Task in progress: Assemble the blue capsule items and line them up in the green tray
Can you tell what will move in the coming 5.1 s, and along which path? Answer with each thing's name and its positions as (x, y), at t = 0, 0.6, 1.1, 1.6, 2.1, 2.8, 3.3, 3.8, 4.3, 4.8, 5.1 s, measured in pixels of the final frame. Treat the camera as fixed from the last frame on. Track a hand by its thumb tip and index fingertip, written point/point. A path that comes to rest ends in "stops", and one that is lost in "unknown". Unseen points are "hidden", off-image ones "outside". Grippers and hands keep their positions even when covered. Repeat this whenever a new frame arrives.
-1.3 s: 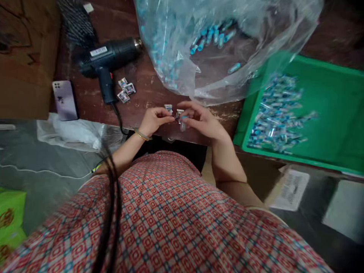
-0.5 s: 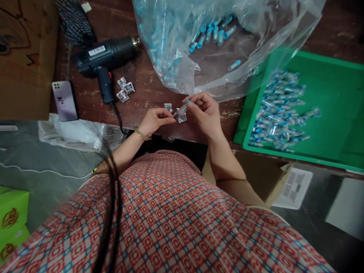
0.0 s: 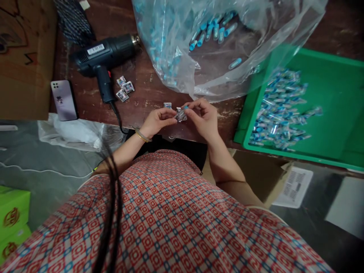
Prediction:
clear capsule with blue cap: (183, 113) (178, 120) (301, 102) hidden hidden hidden hidden hidden hidden hidden hidden
clear capsule with blue cap: (235, 64) (235, 64) (235, 64) (235, 64) (240, 68) (201, 94) (176, 101) (175, 101) (178, 101) (179, 95) (176, 103)
small printed label sleeve: hidden hidden hidden hidden (177, 112) (157, 104) (145, 94) (154, 102) stops
left hand: (180, 122)/(177, 117) (181, 118)/(181, 120) (172, 105)/(170, 105) (176, 116)/(175, 114) (180, 115)/(171, 118) (154, 100)/(158, 101) (144, 90)/(144, 91) (154, 98)/(155, 101) (164, 101)/(161, 95) (171, 108)/(163, 110) (174, 115)/(166, 115)
right hand: (183, 110)/(187, 112) (175, 123)/(178, 120) (289, 104)/(300, 103) (180, 117)/(178, 116) (225, 66)/(229, 61) (195, 97)/(197, 91) (171, 102)/(172, 98) (167, 101)/(167, 103) (169, 102)/(170, 104) (179, 94)/(183, 89) (174, 103)/(178, 98)

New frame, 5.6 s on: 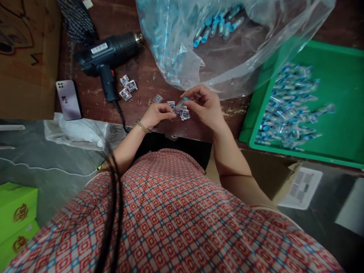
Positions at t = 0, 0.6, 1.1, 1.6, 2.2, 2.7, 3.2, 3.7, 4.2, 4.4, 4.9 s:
clear capsule with blue cap: (181, 103) (187, 103) (184, 108) (179, 117) (295, 100) hidden hidden hidden hidden hidden hidden
small printed label sleeve: (158, 99) (158, 99) (158, 99) (158, 99) (159, 99) (160, 99) (161, 102) (172, 96) (179, 110) (175, 107) (180, 113)
left hand: (179, 116)/(171, 116) (182, 117)/(172, 117) (182, 113)/(182, 114) (181, 114)/(182, 116) (168, 99)/(164, 99) (157, 94)/(154, 98) (162, 99)/(160, 104) (174, 100)/(172, 104) (179, 111)/(172, 115) (177, 109)/(170, 113) (183, 116)/(175, 117)
right hand: (181, 102)/(186, 97) (190, 99)/(195, 99) (183, 107)/(185, 107) (175, 119)/(176, 116) (278, 107)/(283, 103) (169, 106)/(167, 102) (162, 105)/(159, 97) (174, 97)/(175, 99) (227, 28)/(227, 23) (224, 35)/(223, 25) (184, 102)/(187, 100)

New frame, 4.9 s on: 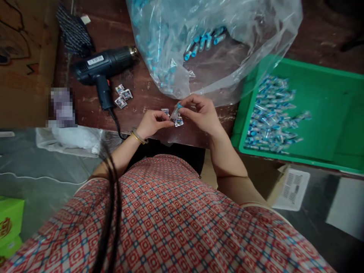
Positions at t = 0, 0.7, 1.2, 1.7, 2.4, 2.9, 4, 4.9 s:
clear capsule with blue cap: (176, 111) (180, 122) (177, 120) (175, 126) hidden hidden hidden hidden
clear capsule with blue cap: hidden hidden hidden hidden hidden hidden (211, 62) (183, 109)
small printed label sleeve: (172, 121) (176, 129) (176, 125) (175, 129) hidden hidden hidden hidden
small printed label sleeve: hidden hidden hidden hidden hidden (158, 122) (155, 115) (171, 120)
left hand: (175, 124)/(168, 124) (178, 132)/(171, 131) (177, 126)/(178, 124) (178, 124)/(178, 127) (159, 112)/(158, 111) (154, 119)/(154, 121) (159, 113)/(153, 115) (172, 122)/(164, 123)
right hand: (175, 112)/(178, 109) (179, 121)/(182, 119) (176, 120)/(179, 120) (171, 129)/(174, 126) (268, 120)/(286, 114) (161, 121)/(159, 123) (202, 56)/(199, 60) (187, 109)/(186, 103)

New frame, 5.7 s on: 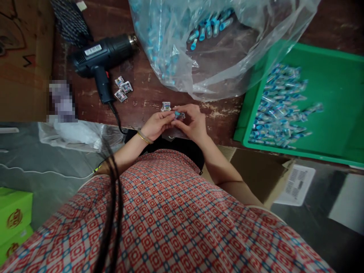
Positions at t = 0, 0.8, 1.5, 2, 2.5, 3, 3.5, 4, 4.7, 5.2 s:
clear capsule with blue cap: (177, 115) (172, 123) (176, 116) (178, 120) (178, 118) (179, 118) (180, 118) (177, 115) (178, 115) (185, 118)
left hand: (178, 115)/(180, 116) (178, 116)/(179, 119) (178, 113)/(180, 108) (181, 118)/(181, 110) (181, 122)/(178, 104) (181, 124)/(182, 110) (181, 124)/(183, 112) (178, 116)/(177, 113) (178, 115)/(180, 113) (186, 120)/(186, 112)
right hand: (171, 119)/(174, 114) (169, 123)/(172, 123) (169, 127)/(176, 109) (181, 121)/(182, 122) (190, 118)/(181, 115) (183, 121)/(180, 122) (183, 120)/(183, 123) (172, 126)/(178, 123) (174, 124)/(176, 123) (190, 117)/(184, 117)

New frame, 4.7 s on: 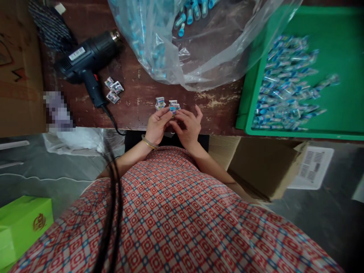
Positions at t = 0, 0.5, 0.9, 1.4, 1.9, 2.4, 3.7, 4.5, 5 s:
clear capsule with blue cap: (172, 111) (180, 113) hidden hidden hidden hidden hidden hidden hidden
clear capsule with blue cap: (182, 30) (182, 30) (182, 30) (182, 30) (182, 30) hidden (177, 108) (179, 111) (177, 114)
small printed label sleeve: hidden hidden hidden (171, 108) (165, 109) (157, 104) (176, 112) (176, 114) (175, 116)
left hand: (172, 111)/(174, 108) (180, 115)/(181, 106) (163, 107)/(163, 105) (173, 108)/(171, 113) (165, 105)/(161, 110) (159, 101)/(154, 105) (178, 113)/(179, 114) stops
right hand: (169, 120)/(171, 119) (184, 111)/(179, 112) (236, 95)/(235, 93) (173, 113)/(171, 110) (179, 21)/(182, 24) (175, 23)/(173, 26) (176, 108)/(180, 109) (175, 114)/(179, 110) (173, 116)/(176, 115)

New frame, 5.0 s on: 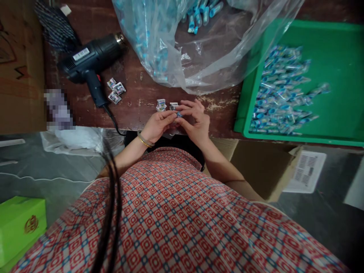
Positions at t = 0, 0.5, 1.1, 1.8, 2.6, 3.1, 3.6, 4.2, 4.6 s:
clear capsule with blue cap: hidden hidden hidden hidden hidden hidden (180, 103) (190, 103) (184, 109)
small printed label sleeve: hidden hidden hidden (176, 109) (171, 108) (167, 110) (176, 111) (180, 113) (180, 115)
left hand: (180, 113)/(180, 115) (164, 104)/(161, 105) (172, 111)/(171, 114) (174, 108)/(169, 110) (171, 109)/(161, 114) (168, 108)/(159, 112) (180, 117)/(169, 116) (183, 121)/(172, 119) (185, 122)/(174, 120)

